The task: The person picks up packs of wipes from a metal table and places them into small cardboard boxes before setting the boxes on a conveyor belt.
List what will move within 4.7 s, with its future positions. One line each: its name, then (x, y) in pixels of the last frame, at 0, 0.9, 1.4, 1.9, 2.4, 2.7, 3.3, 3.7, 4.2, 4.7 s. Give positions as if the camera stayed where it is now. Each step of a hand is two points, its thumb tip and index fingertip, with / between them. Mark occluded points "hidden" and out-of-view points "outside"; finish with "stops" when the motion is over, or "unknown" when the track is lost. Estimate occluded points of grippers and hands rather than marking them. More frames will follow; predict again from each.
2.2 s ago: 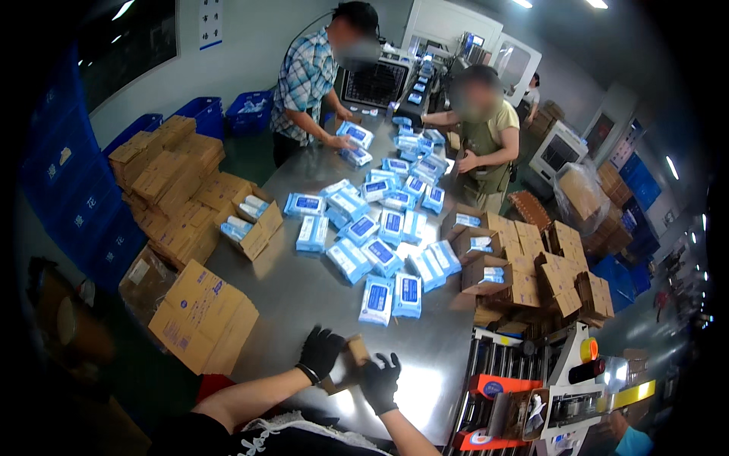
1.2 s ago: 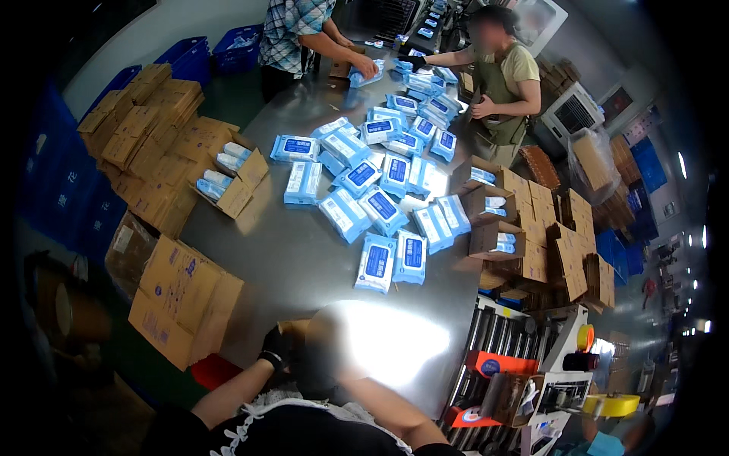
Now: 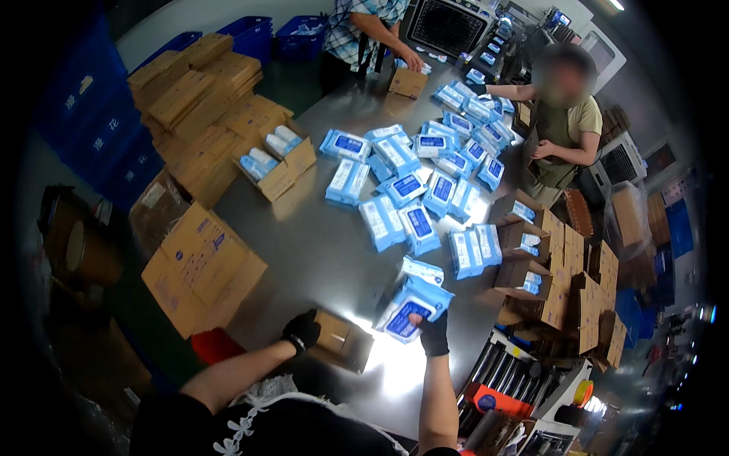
small cardboard box: (341, 341) (367, 360) (385, 355) (441, 416) hidden hidden hidden hidden hidden hidden
small cardboard box: hidden hidden (205, 274) (193, 276) (200, 280) (327, 345) (350, 353) (347, 352) (340, 312) (329, 312)
blue wipes packs: (412, 306) (365, 355) hidden hidden hidden hidden hidden hidden hidden hidden
left hand: (317, 324)/(317, 312) (357, 352)/(356, 342) (368, 362)/(377, 340) (235, 258)/(223, 237) (198, 267)/(186, 245) (336, 351)/(337, 340) (342, 331)/(344, 323) (342, 369)/(352, 338) (301, 301)/(314, 296) (300, 313)/(297, 295)
right hand: (412, 316)/(421, 294) (359, 391)/(370, 370) (371, 348)/(385, 338) (445, 412)/(467, 404) (232, 313)/(238, 309) (314, 350)/(331, 333) (379, 364)/(387, 351) (368, 341)/(377, 336) (317, 322)/(326, 324) (380, 218)/(394, 211)

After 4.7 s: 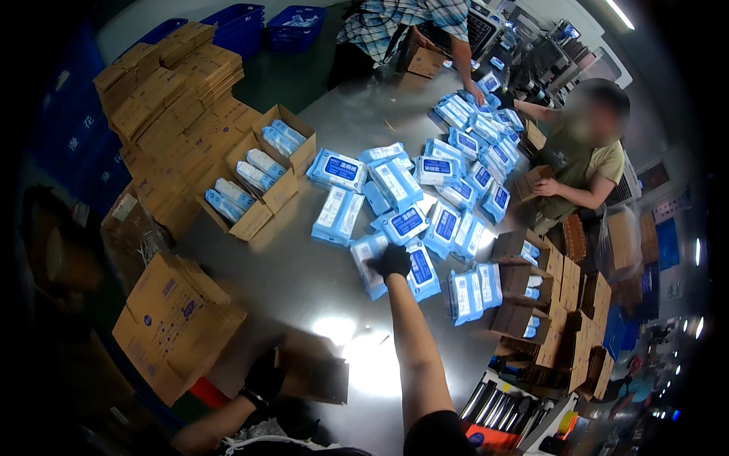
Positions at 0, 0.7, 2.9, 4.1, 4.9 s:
small cardboard box: (312, 368) (318, 376) (411, 447) hidden hidden
small cardboard box: (173, 326) (173, 326) (173, 326) (247, 387) (345, 406)
blue wipes packs: (372, 263) (380, 282) hidden hidden hidden
left hand: (281, 369)/(275, 348) (291, 377)/(291, 354) (383, 436)/(393, 429) (287, 402)/(274, 373) (331, 391)/(334, 383)
right hand: (362, 257)/(377, 247) (372, 285)/(380, 265) (381, 429)/(392, 421) (294, 414)/(286, 409) (388, 418)/(403, 410)

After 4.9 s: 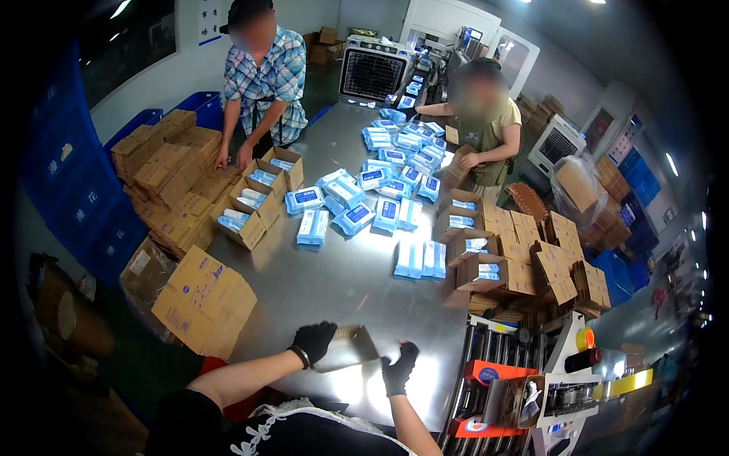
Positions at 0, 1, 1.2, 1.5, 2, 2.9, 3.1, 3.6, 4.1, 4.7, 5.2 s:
small cardboard box: (345, 348) (335, 344) (348, 324) (342, 317) (322, 349) (329, 352) (345, 353) (355, 369) (360, 376) (412, 394) (492, 389)
blue wipes packs: (409, 259) (409, 259) (409, 259) (409, 259) (409, 259) (389, 265) (383, 301) (362, 370) hidden hidden hidden
cardboard box filled with wipes: (472, 247) (472, 247) (472, 247) (472, 247) (472, 247) (472, 247) (472, 247) (472, 247) (472, 247) (472, 247) (473, 266)
left hand: (331, 336)/(332, 329) (334, 370)/(345, 335) (328, 339)/(316, 294) (319, 342)/(321, 329) (297, 341)/(298, 328) (309, 335)/(308, 328) (326, 334)/(326, 328) (341, 353)/(340, 345) (351, 371)/(350, 367) (390, 385)/(392, 376) (468, 269)/(468, 250)
right hand: (386, 358)/(396, 346) (349, 347)/(357, 338) (351, 353)/(360, 340) (354, 346)/(372, 327) (391, 295)/(384, 299) (390, 258)/(397, 258) (376, 316)/(387, 301) (336, 377)/(344, 353) (347, 398)/(359, 387) (384, 391)/(396, 375) (467, 380)/(481, 365)

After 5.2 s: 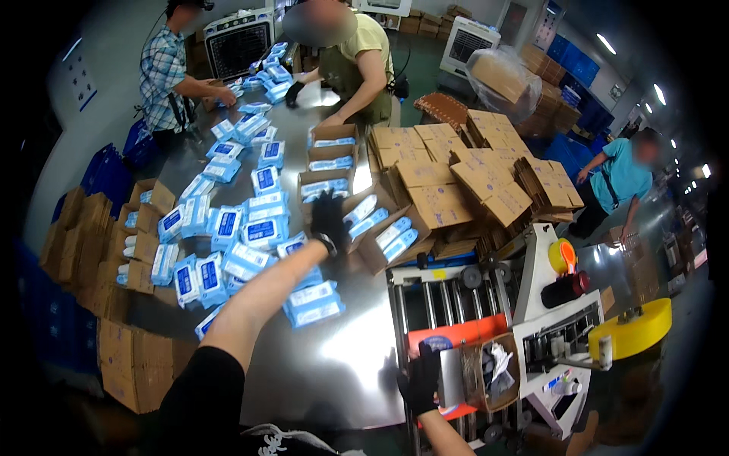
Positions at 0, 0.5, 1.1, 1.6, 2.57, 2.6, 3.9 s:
cardboard box filled with wipes: (391, 241) (379, 284) (334, 387) (342, 393) (423, 385) (423, 385) hidden
cardboard box filled with wipes: (362, 218) (350, 252) (320, 344) (320, 344) (323, 344) (322, 341) hidden
cardboard box filled with wipes: (325, 192) (322, 212) (283, 302) (283, 302) (283, 302) (283, 302) (294, 312)
left hand: (357, 223)/(348, 200) (342, 239)/(338, 235) (305, 359)/(288, 343) (338, 405)/(334, 394) (318, 342)/(317, 337) (321, 344)/(319, 337) (308, 310)/(306, 294)
right hand: (401, 365)/(412, 343) (346, 290)/(348, 290) (334, 397)/(347, 395) (339, 407)/(345, 394) (322, 363)/(330, 348) (324, 359)/(331, 345) (315, 326)/(320, 311)

